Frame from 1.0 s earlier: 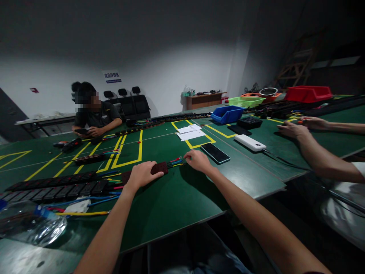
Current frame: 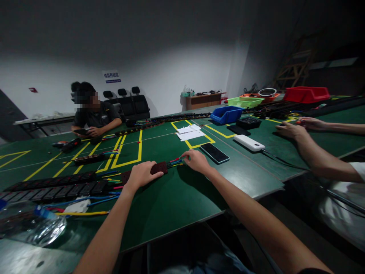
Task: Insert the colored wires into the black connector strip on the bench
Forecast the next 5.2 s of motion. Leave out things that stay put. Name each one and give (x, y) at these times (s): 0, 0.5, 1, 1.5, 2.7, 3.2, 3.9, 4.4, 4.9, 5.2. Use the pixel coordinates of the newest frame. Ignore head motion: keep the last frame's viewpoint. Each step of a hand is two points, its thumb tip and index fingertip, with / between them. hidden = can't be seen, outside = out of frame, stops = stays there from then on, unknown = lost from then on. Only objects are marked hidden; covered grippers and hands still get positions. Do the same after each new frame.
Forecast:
left hand: (163, 172)/(156, 168) (163, 172)/(156, 167) (162, 172)/(156, 168) (162, 172)/(156, 167) (162, 171)/(156, 164) (163, 173)/(160, 165) (162, 168)/(160, 160) (159, 166)/(158, 162) stops

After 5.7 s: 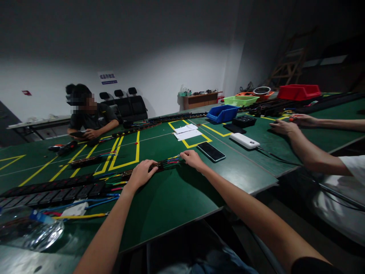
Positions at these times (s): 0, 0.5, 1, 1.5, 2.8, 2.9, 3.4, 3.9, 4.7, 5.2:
right hand: (181, 154)/(180, 159) (180, 153)/(175, 152) (182, 158)/(182, 160) (180, 155)/(180, 157) (177, 159)/(176, 159) (177, 158)/(177, 159) (177, 160)/(181, 165) (176, 158)/(178, 160) (180, 155)/(181, 159) (180, 156)/(181, 159)

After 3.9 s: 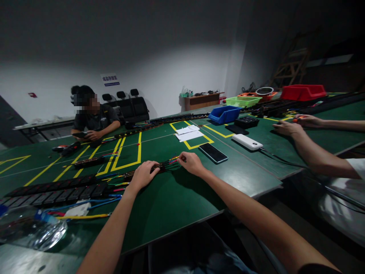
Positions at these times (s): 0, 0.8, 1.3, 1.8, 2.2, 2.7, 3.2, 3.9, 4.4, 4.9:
right hand: (178, 160)/(180, 161) (181, 156)/(182, 160) (182, 157)/(183, 160) (182, 156)/(178, 154) (183, 159)/(182, 160) (180, 157)/(180, 158) (181, 157)/(182, 159) (185, 158)/(181, 158) stops

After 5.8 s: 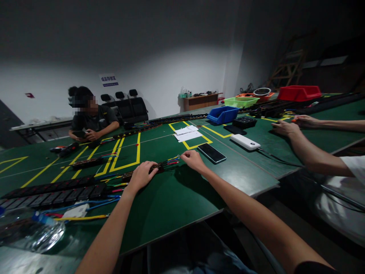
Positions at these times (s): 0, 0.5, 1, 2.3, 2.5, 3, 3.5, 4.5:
right hand: (182, 156)/(181, 160) (183, 158)/(182, 160) (183, 157)/(180, 159) (183, 158)/(179, 158) (183, 158)/(178, 157) (181, 160)/(176, 153) (182, 162)/(177, 156) (180, 159)/(178, 155)

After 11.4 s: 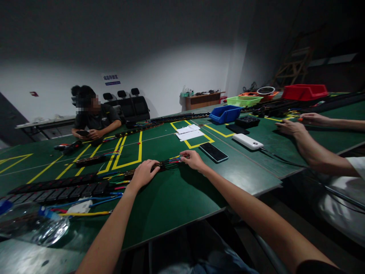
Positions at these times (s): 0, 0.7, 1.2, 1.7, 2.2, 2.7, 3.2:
right hand: (181, 159)/(179, 155) (181, 158)/(180, 157) (180, 157)/(181, 159) (181, 156)/(182, 163) (181, 157)/(183, 163) (182, 158)/(180, 157) (181, 156)/(181, 158)

